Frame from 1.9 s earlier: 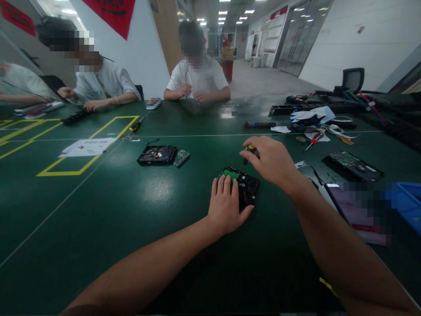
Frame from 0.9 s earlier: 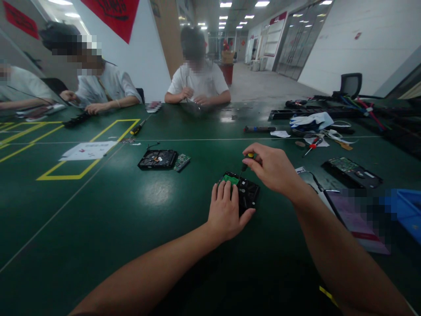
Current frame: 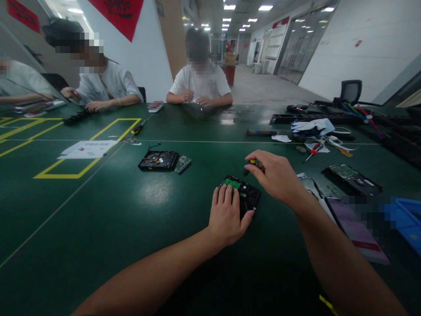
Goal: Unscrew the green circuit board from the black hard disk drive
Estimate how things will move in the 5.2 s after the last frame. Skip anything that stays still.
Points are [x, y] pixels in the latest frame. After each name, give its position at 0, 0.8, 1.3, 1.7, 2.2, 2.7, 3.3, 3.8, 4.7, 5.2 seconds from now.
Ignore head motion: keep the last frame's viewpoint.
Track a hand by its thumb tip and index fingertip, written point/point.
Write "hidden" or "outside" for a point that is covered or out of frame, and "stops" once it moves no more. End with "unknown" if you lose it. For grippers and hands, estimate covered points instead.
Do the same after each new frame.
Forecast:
yellow and black screwdriver: [250, 166] [253, 164] [257, 165] [255, 164] [254, 164] [253, 159] [251, 155] stops
left hand: [260, 211]/[247, 191] [261, 214]/[247, 191] [260, 215]/[248, 192] [262, 217]/[247, 192] [260, 217]/[246, 190] [256, 209]/[246, 184] [256, 208]/[246, 183] [254, 204]/[245, 180] stops
right hand: [256, 166]/[255, 164] [261, 163]/[256, 161] [263, 164]/[258, 163] [264, 162]/[261, 159] [264, 162]/[262, 162] [260, 159]/[260, 158] [259, 154]/[256, 150] [256, 153]/[252, 149] [261, 154]/[253, 147] [255, 154]/[256, 151]

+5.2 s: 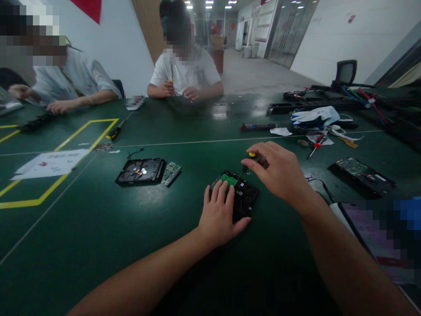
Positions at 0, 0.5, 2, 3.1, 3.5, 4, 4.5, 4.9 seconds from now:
right hand: [255, 161]/[256, 156] [257, 161]/[246, 155] [256, 162]/[248, 150] [257, 162]/[249, 153] [259, 158]/[252, 152] [255, 160]/[252, 156] [257, 161]/[248, 154] [260, 161]/[245, 157]

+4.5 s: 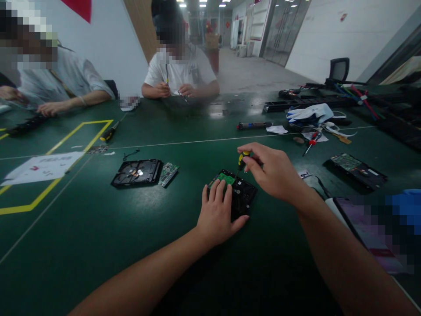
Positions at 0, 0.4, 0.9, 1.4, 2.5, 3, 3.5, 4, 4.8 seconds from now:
right hand: [254, 159]/[245, 152] [257, 159]/[242, 155] [255, 159]/[243, 150] [257, 159]/[245, 150] [254, 159]/[242, 154] [250, 159]/[242, 160] [249, 161]/[245, 157] [248, 162]/[243, 157] [251, 162]/[242, 155]

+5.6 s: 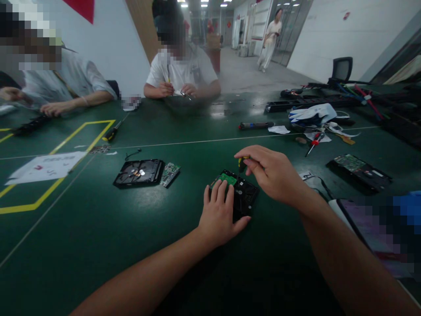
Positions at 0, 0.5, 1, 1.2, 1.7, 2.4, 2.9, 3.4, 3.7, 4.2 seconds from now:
yellow and black screwdriver: [242, 163] [244, 162] [250, 160] [247, 160] [245, 161] [245, 163] [246, 161] [246, 161] [245, 161] [242, 164]
right hand: [256, 162]/[244, 162] [258, 160]/[247, 157] [257, 159]/[252, 151] [256, 162]/[249, 157] [253, 163]/[249, 157] [258, 160]/[245, 158] [256, 162]/[248, 156] [256, 160]/[247, 156] [260, 159]/[247, 156] [254, 161]/[244, 162]

